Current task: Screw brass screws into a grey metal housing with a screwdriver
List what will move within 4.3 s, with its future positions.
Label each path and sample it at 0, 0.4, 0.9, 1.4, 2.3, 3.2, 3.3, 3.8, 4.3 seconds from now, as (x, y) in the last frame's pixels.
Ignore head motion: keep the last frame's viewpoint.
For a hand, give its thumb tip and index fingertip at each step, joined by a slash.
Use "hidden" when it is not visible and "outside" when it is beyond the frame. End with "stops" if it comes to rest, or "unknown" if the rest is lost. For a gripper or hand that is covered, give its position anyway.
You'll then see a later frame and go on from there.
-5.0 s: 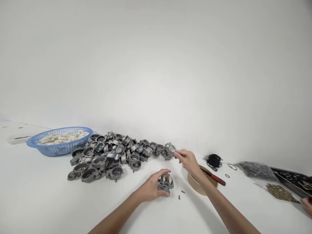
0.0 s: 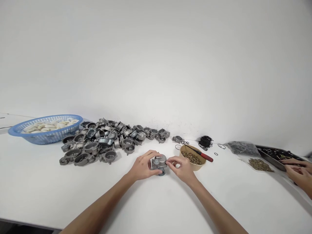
round grey metal cover: (160, 161) (161, 161) (161, 161) (161, 160) (159, 161) (161, 165) (161, 166) (161, 167) (159, 165)
red-handled screwdriver: (199, 153) (199, 153) (199, 153) (201, 153) (191, 155) (185, 163) (183, 164) (182, 167) (181, 164)
left hand: (162, 172)/(162, 157) (162, 172)/(162, 156) (161, 170)/(162, 156) (161, 167)/(161, 155) (161, 174)/(160, 156) (160, 178)/(162, 159) (159, 178)/(162, 160) (159, 174)/(161, 162) (157, 173)/(159, 161)
right hand: (168, 162)/(167, 163) (169, 163)/(167, 165) (169, 163)/(166, 165) (185, 152)/(183, 152) (197, 154)/(197, 152) (189, 161)/(187, 161) (187, 162)/(184, 162) (185, 166)/(183, 165) (185, 158)/(184, 160)

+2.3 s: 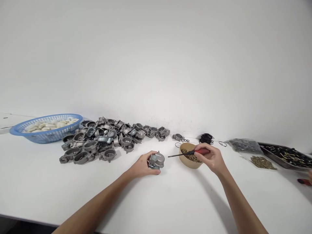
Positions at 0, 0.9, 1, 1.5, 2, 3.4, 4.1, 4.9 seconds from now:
round grey metal cover: (158, 159) (160, 163) (160, 164) (160, 165) (158, 163) (156, 160) (160, 164) (160, 166)
red-handled screwdriver: (191, 153) (184, 161) (182, 162) (181, 165) (180, 162) (179, 162) (181, 155) (180, 155)
left hand: (159, 172)/(159, 154) (159, 175)/(161, 157) (158, 176)/(161, 158) (158, 172)/(160, 160) (156, 171)/(158, 159) (156, 168)/(155, 153) (158, 171)/(157, 158) (159, 178)/(158, 159)
right hand: (196, 152)/(196, 150) (188, 159)/(186, 159) (186, 160)/(183, 160) (184, 164)/(182, 163) (184, 156)/(183, 158) (183, 156)/(184, 161) (187, 153)/(185, 153) (186, 154)/(185, 153)

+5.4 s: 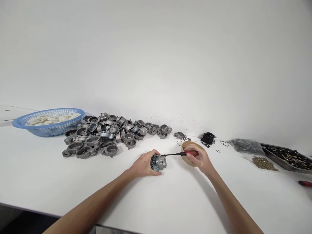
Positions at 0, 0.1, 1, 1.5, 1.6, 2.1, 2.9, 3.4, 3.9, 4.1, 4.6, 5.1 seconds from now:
grey metal housing body: (156, 162) (156, 163) (154, 158) (153, 159) (153, 157) (153, 159) (156, 161) (155, 157) (163, 163) (167, 163) (281, 141) (249, 155)
round grey metal cover: (162, 162) (163, 162) (160, 156) (160, 158) (159, 157) (159, 160) (162, 161) (161, 154) (169, 159) (173, 160) (234, 137) (238, 152)
red-handled screwdriver: (183, 154) (184, 154) (182, 153) (183, 155) (182, 155) (182, 156) (184, 156) (199, 148) stops
left hand: (161, 175)/(160, 157) (161, 175)/(160, 157) (157, 163)/(158, 151) (155, 162)/(160, 152) (156, 161)/(159, 149) (155, 163)/(159, 153) (156, 164)/(160, 154) (160, 164)/(156, 148) (166, 165)/(161, 150) (168, 163)/(163, 151) (159, 153)/(160, 153) (159, 158)/(161, 158)
right hand: (188, 152)/(186, 152) (188, 152)/(187, 151) (189, 149)/(186, 152) (187, 149)/(193, 161) (186, 149)/(189, 160) (186, 153)/(190, 160) (186, 157)/(193, 166) (200, 150)/(201, 151) (166, 181)/(167, 149) (165, 172)/(170, 151) (219, 140)/(225, 136) (225, 150)/(231, 151)

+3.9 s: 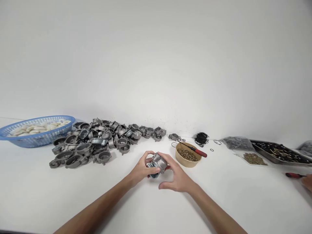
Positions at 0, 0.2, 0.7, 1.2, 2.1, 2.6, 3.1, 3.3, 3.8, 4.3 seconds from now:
grey metal housing body: (154, 168) (158, 167) (235, 142) (232, 154) (231, 157) (231, 157) (231, 157) (231, 157) (231, 157) hidden
round grey metal cover: (160, 162) (164, 163) (219, 137) (227, 151) (225, 152) (225, 152) (225, 152) (225, 152) hidden hidden
red-handled screwdriver: (194, 150) (194, 150) (194, 150) (194, 150) (194, 150) (194, 150) (194, 150) (194, 149) (194, 146) (200, 146)
left hand: (160, 169)/(155, 154) (161, 167)/(157, 154) (153, 157)/(154, 157) (153, 162)/(156, 162) (153, 163)/(155, 163) (152, 150)/(142, 159) (154, 165)/(145, 171) (153, 165)/(145, 171) (154, 165)/(146, 172) (154, 166)/(144, 167)
right hand: (160, 186)/(160, 153) (159, 176)/(163, 154) (210, 140)/(215, 136) (218, 149)/(223, 150) (228, 145)/(228, 146) (164, 162)/(171, 171) (164, 168)/(175, 174) (182, 151)/(186, 159) (197, 148)/(197, 148) (203, 142)/(204, 145)

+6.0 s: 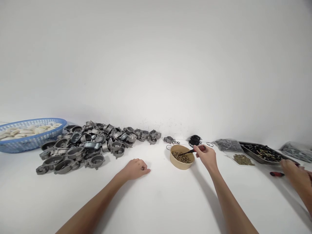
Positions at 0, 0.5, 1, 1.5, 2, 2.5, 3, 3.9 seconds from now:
right hand: (194, 145)/(195, 150) (195, 145)/(196, 150) (194, 146)/(196, 149) (193, 146)/(195, 149) (190, 147)/(193, 150) (189, 149)/(189, 152) (188, 149)/(188, 151) (190, 147)/(190, 149)

